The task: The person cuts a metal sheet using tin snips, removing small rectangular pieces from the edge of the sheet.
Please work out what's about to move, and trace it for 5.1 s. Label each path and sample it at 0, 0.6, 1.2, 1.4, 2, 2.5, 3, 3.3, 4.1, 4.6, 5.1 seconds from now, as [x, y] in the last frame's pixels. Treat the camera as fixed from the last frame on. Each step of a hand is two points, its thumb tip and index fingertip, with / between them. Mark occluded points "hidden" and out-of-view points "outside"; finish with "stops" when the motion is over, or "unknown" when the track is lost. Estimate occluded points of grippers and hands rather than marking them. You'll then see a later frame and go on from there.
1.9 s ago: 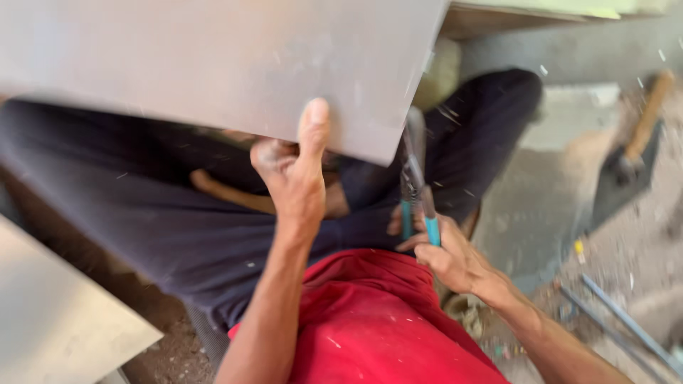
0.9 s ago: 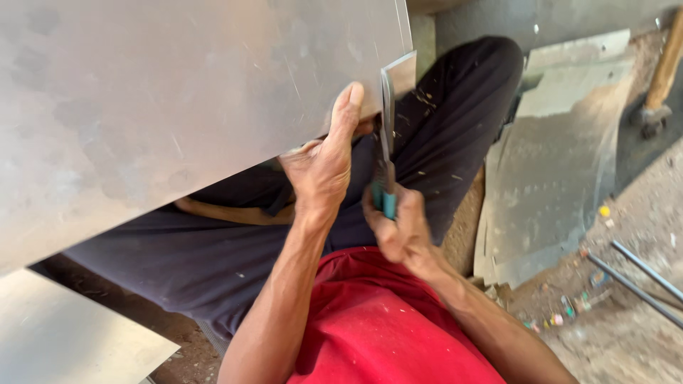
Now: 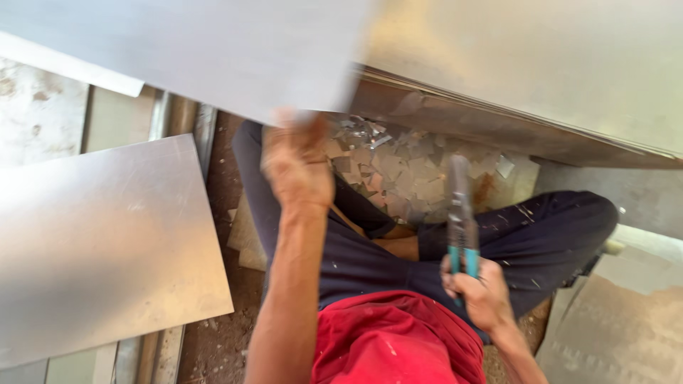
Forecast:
tin snips with teal handles: [461, 224] [481, 247] [417, 196] [416, 192] [435, 217] [466, 205] [465, 195] [463, 201] [410, 209] [383, 193] [386, 194]
large silver metal sheet: [213, 43] [166, 56] hidden hidden hidden hidden hidden hidden hidden hidden hidden
large silver metal sheet: [534, 59] [554, 97] [492, 88] [481, 89] [458, 92] [384, 103] [374, 108] [374, 94] [426, 96] [407, 103] [416, 105]
left hand: [286, 115]/[295, 108] [395, 137]/[381, 124] [389, 143]/[388, 138] [388, 141]/[387, 136] [380, 100]/[384, 136] [459, 144]/[455, 141] [458, 141]/[456, 138] [437, 134]/[432, 131] [332, 148]/[337, 144] [336, 148]/[339, 143] [329, 109]/[330, 129]
right hand: [455, 281]/[446, 278] [465, 293]/[455, 286] [418, 256]/[398, 226] [417, 250]/[400, 225] [444, 265]/[437, 255] [455, 254]/[443, 222] [452, 241]/[446, 235] [473, 243]/[482, 234] [420, 268]/[404, 252] [390, 252]/[370, 223] [393, 244]/[389, 242]

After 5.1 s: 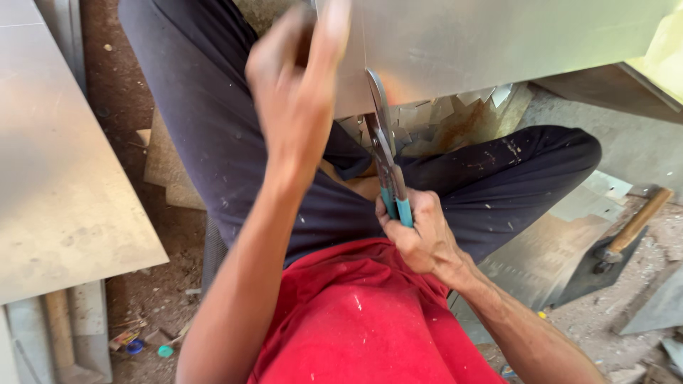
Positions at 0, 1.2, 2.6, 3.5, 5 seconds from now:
tin snips with teal handles: [386, 155] [488, 175] [383, 173] [386, 179] [496, 197]
large silver metal sheet: [480, 43] [439, 35] [466, 45] [428, 41] [388, 33]
left hand: [331, 24]/[326, 58] [517, 119]/[513, 112] [335, 115]/[337, 105] [297, 35]/[311, 67] [534, 139]/[504, 109]
right hand: [391, 221]/[385, 216] [457, 229]/[450, 222] [395, 256]/[367, 210] [405, 238]/[396, 223] [469, 248]/[463, 240]

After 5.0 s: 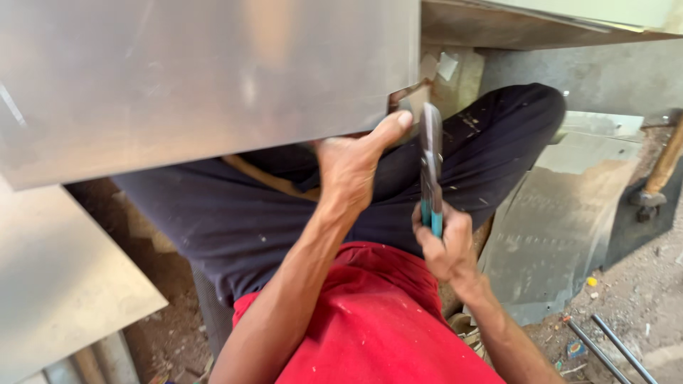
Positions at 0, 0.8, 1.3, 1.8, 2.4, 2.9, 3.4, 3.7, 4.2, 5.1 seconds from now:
tin snips with teal handles: [431, 173] [319, 175] [317, 175] [429, 175] [419, 158] [430, 181] [402, 151] [378, 180] [442, 219] [420, 195]
large silver metal sheet: [203, 77] [375, 38] [364, 45] [249, 50] [239, 74] [198, 38] [151, 16] outside stops
left hand: [408, 113]/[381, 94] [243, 146]/[243, 136] [229, 136]/[231, 142] [373, 92]/[366, 91] [407, 99]/[402, 94] [419, 104]/[390, 93] [252, 132]/[226, 106] [304, 150]/[305, 139] [420, 164]/[407, 162] outside
right hand: [420, 229]/[415, 224] [345, 245]/[319, 212] [338, 228]/[338, 227] [420, 243]/[400, 208] [406, 219]/[400, 210] [427, 234]/[419, 227] [404, 225]/[387, 217] [383, 250]/[368, 241] [425, 288]/[412, 276] [416, 250]/[405, 240]

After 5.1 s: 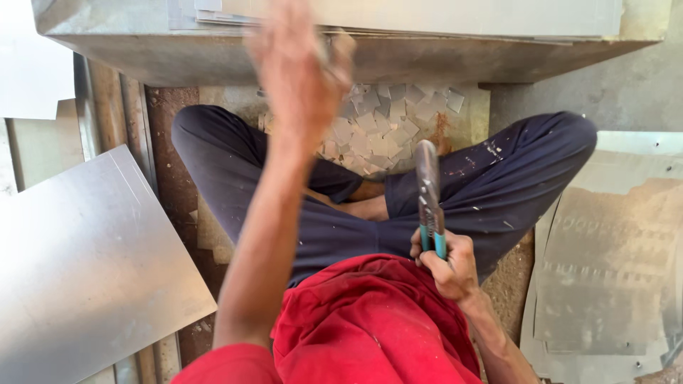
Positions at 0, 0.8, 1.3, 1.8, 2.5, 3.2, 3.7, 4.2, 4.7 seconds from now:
tin snips with teal handles: [430, 203] [366, 181] [357, 164] [367, 172] [454, 197] [445, 196] [439, 204] [402, 196] [387, 175]
large silver metal sheet: [427, 15] [356, 23] [340, 33] [340, 35] [389, 48] [400, 39] [381, 18] [414, 59] [407, 57]
left hand: [337, 36]/outside [297, 115]/[301, 110] [300, 117]/[301, 114] [270, 54]/[282, 98] [460, 122]/[456, 124] [446, 110]/[435, 109] [352, 111]/[334, 94] [341, 125]/[344, 121] [345, 123]/[346, 118]
right hand: [427, 254]/[416, 245] [382, 241]/[357, 212] [367, 218]/[352, 203] [378, 228]/[378, 224] [434, 250]/[422, 214] [448, 235]/[449, 224] [444, 246]/[442, 244] [408, 259]/[387, 229] [389, 233]/[378, 209]

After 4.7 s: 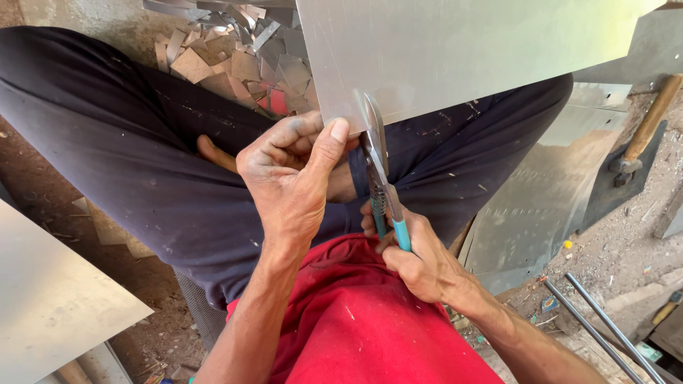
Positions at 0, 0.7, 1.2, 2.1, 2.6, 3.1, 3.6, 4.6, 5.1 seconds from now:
tin snips with teal handles: [381, 176] [435, 206] [442, 166] [453, 181] [430, 174] [348, 181] [338, 165] [455, 169] [453, 162]
large silver metal sheet: [464, 51] [381, 37] [299, 51] [238, 58] [248, 54] [367, 41] [355, 45] [346, 28] [351, 39]
left hand: [338, 126]/[335, 116] [372, 93]/[376, 133] [440, 104]/[434, 92] [459, 101]/[424, 84] [133, 151]/[160, 146] [253, 146]/[252, 128] [255, 143]/[254, 132] [466, 95]/[461, 91] [459, 99]/[447, 90]
right hand: [392, 255]/[369, 216] [442, 257]/[416, 225] [428, 237]/[410, 190] [438, 234]/[430, 224] [422, 230]/[410, 226] [372, 260]/[338, 219] [362, 235]/[350, 222] [443, 236]/[423, 191] [444, 227]/[428, 201]

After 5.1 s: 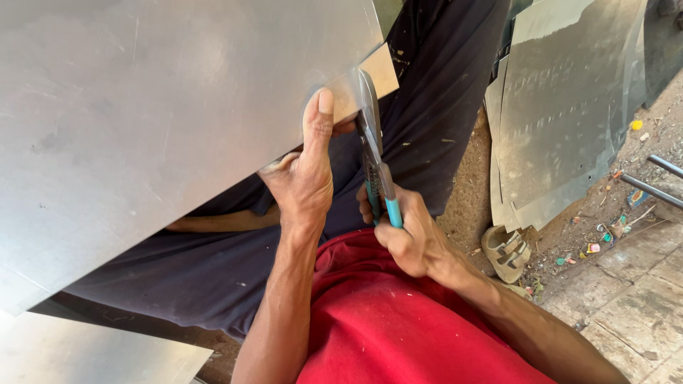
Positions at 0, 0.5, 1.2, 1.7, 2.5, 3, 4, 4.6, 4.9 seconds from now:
tin snips with teal handles: [375, 155] [384, 180] [320, 201] [260, 211] [335, 198] [348, 164] [378, 161] [362, 138] [319, 179]
large silver metal sheet: [165, 107] [65, 207] [123, 165] [2, 230] [70, 178] [107, 179] outside outside outside
left hand: [326, 103]/[317, 94] [320, 100]/[273, 91] [137, 217]/[138, 204] [146, 208]/[148, 200] [139, 173]/[183, 190] [289, 117]/[285, 106] [296, 121]/[271, 115] [101, 214]/[71, 195] [58, 195]/outside
right hand: [383, 231]/[365, 204] [401, 222]/[393, 216] [356, 266]/[334, 242] [294, 286]/[266, 248] [373, 252]/[348, 227] [352, 243]/[328, 198] [388, 224]/[380, 217] [388, 208]/[373, 197] [355, 232]/[345, 229]

